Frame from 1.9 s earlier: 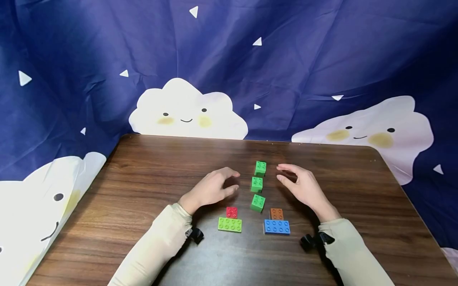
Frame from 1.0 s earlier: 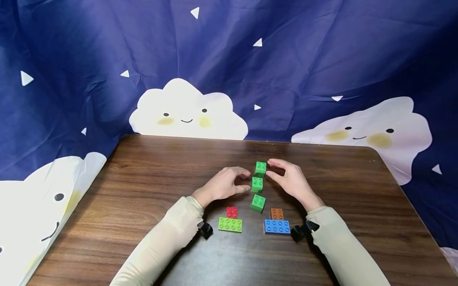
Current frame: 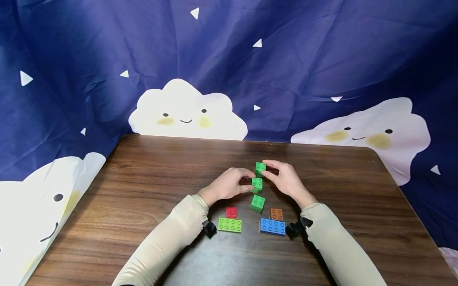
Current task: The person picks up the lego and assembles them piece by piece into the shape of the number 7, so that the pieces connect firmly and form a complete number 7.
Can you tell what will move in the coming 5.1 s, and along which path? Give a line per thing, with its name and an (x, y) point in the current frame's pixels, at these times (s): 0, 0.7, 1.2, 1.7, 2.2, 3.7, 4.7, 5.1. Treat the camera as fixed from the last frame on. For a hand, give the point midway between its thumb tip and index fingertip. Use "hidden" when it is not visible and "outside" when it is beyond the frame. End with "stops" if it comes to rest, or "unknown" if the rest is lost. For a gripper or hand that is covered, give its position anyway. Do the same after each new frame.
green square lego brick: (260, 169) (262, 168) (263, 169) (263, 172) (261, 175) (258, 178) stops
right hand: (269, 166) (270, 166) (271, 166) (272, 169) (269, 172) (265, 176) stops

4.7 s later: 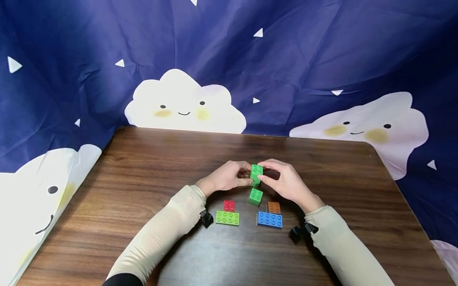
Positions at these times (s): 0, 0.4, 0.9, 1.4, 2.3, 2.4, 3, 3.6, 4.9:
green square lego brick: (255, 197) (255, 197) (255, 197) (255, 197) (255, 197) (255, 197) (256, 197) (258, 195) (264, 186)
right hand: (262, 171) (263, 171) (263, 170) (269, 172) (268, 190) (266, 192) (263, 196) (265, 194) (272, 184)

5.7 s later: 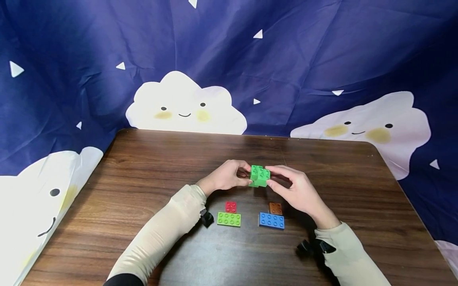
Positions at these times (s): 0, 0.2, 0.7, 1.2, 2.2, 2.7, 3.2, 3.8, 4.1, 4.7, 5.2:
green square lego brick: (263, 177) (263, 175) (263, 170) (263, 168) (259, 165) stops
right hand: (271, 175) (271, 173) (272, 168) (272, 166) (268, 163) stops

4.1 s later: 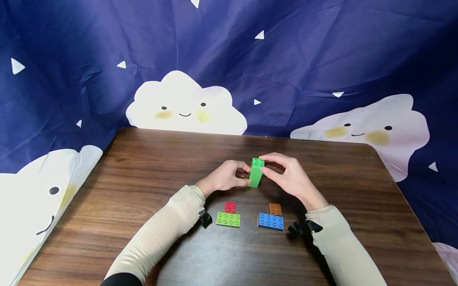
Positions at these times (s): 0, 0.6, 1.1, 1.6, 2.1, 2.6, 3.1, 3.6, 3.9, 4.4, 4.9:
left hand: (257, 179) (256, 179) (256, 179) (255, 178) (247, 180) (240, 190) (233, 198) (229, 210) (228, 214) stops

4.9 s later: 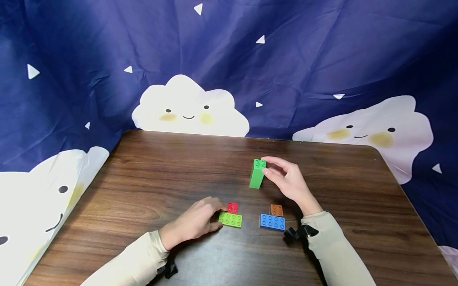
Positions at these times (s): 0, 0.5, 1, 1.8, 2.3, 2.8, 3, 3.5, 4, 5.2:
lime green rectangular lego plate: (230, 219) (231, 218) (232, 213) (233, 199) (234, 187) (238, 176) (241, 171) (245, 166) (250, 163) (254, 162)
left hand: (229, 217) (229, 216) (231, 213) (232, 200) (232, 188) (236, 177) (239, 173) (243, 167) (247, 163) (253, 161)

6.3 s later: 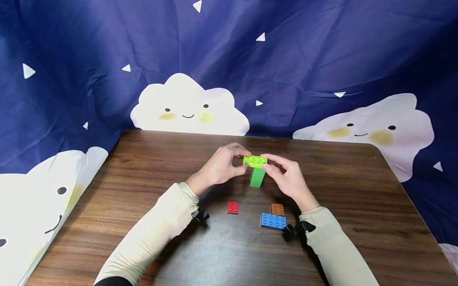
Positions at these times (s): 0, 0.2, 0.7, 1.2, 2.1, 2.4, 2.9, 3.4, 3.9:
left hand: (254, 161) (254, 161) (253, 161) (247, 162) (237, 183) (236, 191) (238, 202) (239, 209) (239, 208)

